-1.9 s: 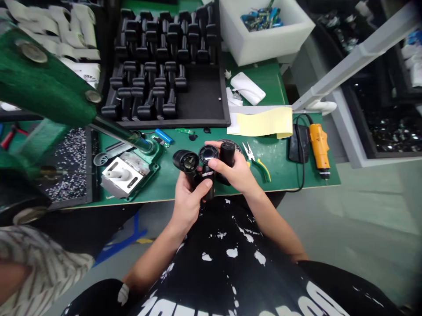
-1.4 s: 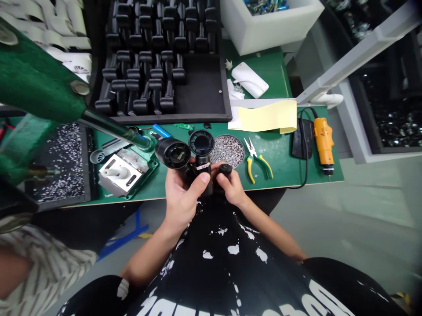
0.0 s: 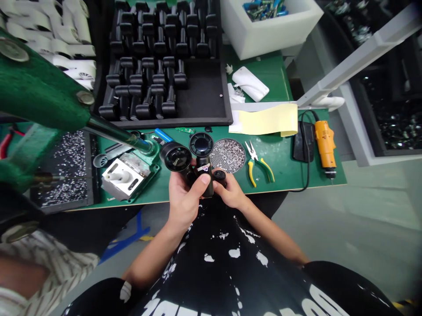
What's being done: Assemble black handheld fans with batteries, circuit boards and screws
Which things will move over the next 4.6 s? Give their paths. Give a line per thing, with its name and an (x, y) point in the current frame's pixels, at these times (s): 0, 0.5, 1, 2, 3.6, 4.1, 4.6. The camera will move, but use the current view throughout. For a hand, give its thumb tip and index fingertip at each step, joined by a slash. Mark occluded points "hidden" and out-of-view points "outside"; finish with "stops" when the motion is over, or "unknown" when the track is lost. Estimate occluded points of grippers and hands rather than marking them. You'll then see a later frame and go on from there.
black handheld fan: (203, 162) (204, 165) (209, 166) (209, 167) outside outside hidden
black handheld fan: (219, 179) (222, 178) (238, 180) (235, 182) hidden hidden (226, 166)
left hand: (207, 175)/(193, 164) (210, 178)/(199, 163) (211, 183)/(203, 166) (212, 182)/(202, 165) unknown
right hand: (209, 184)/(206, 180) (223, 181)/(212, 162) (222, 175)/(219, 170) (220, 179)/(218, 176) outside/(127, 0) outside (214, 139)/(204, 120)

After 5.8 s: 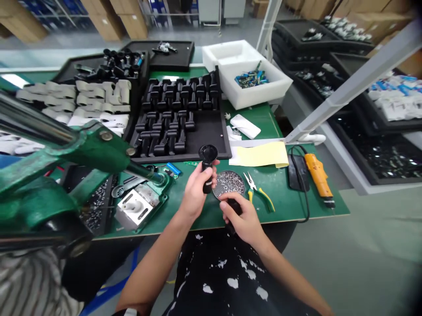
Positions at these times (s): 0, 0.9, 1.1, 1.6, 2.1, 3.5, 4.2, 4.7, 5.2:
black handheld fan: (208, 166) (227, 178) (230, 178) (231, 181) (222, 174) (187, 123) (191, 141) stops
black handheld fan: (233, 210) (251, 206) (250, 205) (246, 204) (247, 203) outside (220, 202) (229, 195) (236, 191)
left hand: (213, 170)/(217, 167) (227, 188)/(235, 180) (228, 189)/(236, 180) (230, 189)/(237, 180) (226, 183)/(228, 173) (194, 133)/(189, 125) (217, 192)/(214, 185) (223, 190)/(232, 186) (234, 194)/(243, 188)
right hand: (222, 205)/(218, 200) (237, 202)/(235, 198) (237, 202)/(236, 201) (236, 205)/(238, 204) (231, 199)/(229, 197) outside (231, 209)/(222, 204) (234, 205)/(226, 201) (238, 201)/(230, 192)

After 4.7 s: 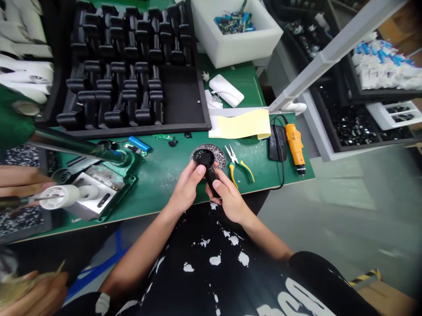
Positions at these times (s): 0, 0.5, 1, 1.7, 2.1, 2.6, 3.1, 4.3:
black handheld fan: (208, 170) (216, 165) (219, 163) (221, 165) (221, 165) (221, 166) (211, 169) (169, 180)
yellow-green pliers: (237, 164) (237, 164) (237, 164) (237, 164) (237, 164) (237, 164) (237, 164) (236, 155)
left hand: (200, 165)/(212, 160) (214, 168)/(223, 162) (216, 167)/(225, 162) (218, 167)/(227, 162) (218, 168)/(227, 163) (216, 169)/(225, 164) (209, 166)/(216, 160) (175, 174)/(174, 169)
right hand: (213, 180)/(204, 177) (218, 175)/(209, 167) (221, 174)/(211, 167) (221, 175)/(212, 165) (220, 177)/(212, 166) (219, 180)/(210, 172) (238, 163)/(231, 166) (243, 159)/(242, 154)

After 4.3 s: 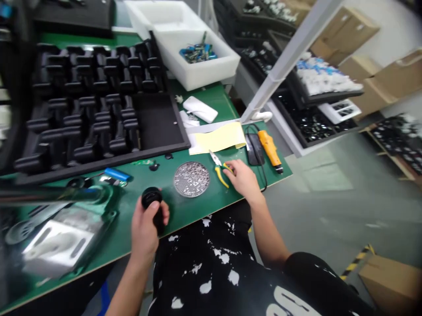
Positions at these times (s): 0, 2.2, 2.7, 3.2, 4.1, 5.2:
black handheld fan: (154, 208) hidden hidden (142, 219) (155, 199) (151, 223)

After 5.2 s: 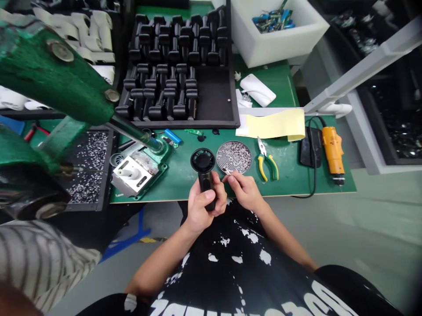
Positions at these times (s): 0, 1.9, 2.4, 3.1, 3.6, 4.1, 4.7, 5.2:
black handheld fan: (205, 175) hidden (194, 199) (206, 192) (207, 190) (211, 184) (201, 168) (192, 169)
thin metal pry tool: (229, 175) (229, 175) (232, 177) (221, 198) (221, 197) (224, 187) (221, 158) (208, 157)
right hand: (229, 178)/(224, 182) (229, 180)/(222, 182) (232, 183)/(226, 183) (223, 201)/(225, 209) (221, 201)/(223, 207) (224, 191)/(220, 195) (205, 167)/(207, 160) (193, 169)/(200, 164)

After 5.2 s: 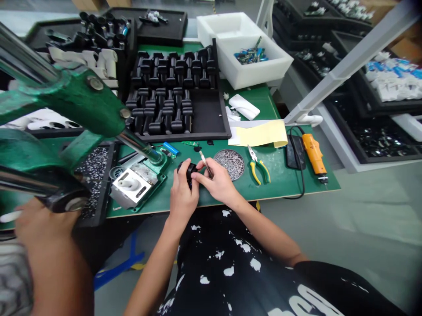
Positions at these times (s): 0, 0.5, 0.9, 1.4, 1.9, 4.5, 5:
black handheld fan: (191, 175) (181, 183) (186, 191) (196, 192) (208, 180) (239, 200) (242, 197)
orange electric screwdriver: (315, 156) (315, 156) (315, 156) (315, 156) (315, 156) (332, 212) (337, 206)
thin metal pry tool: (205, 163) (199, 156) (193, 158) (221, 135) (261, 155) (269, 163) (269, 163)
left hand: (195, 176)/(188, 160) (193, 188)/(173, 163) (200, 203)/(183, 169) (209, 208)/(192, 170) (220, 190)/(213, 173) (249, 207)/(253, 187) (254, 204)/(252, 189)
right hand: (192, 175)/(197, 171) (200, 162)/(201, 159) (197, 163)/(195, 160) (230, 144)/(219, 133) (267, 160)/(259, 152) (301, 200)/(278, 206) (323, 192)/(311, 195)

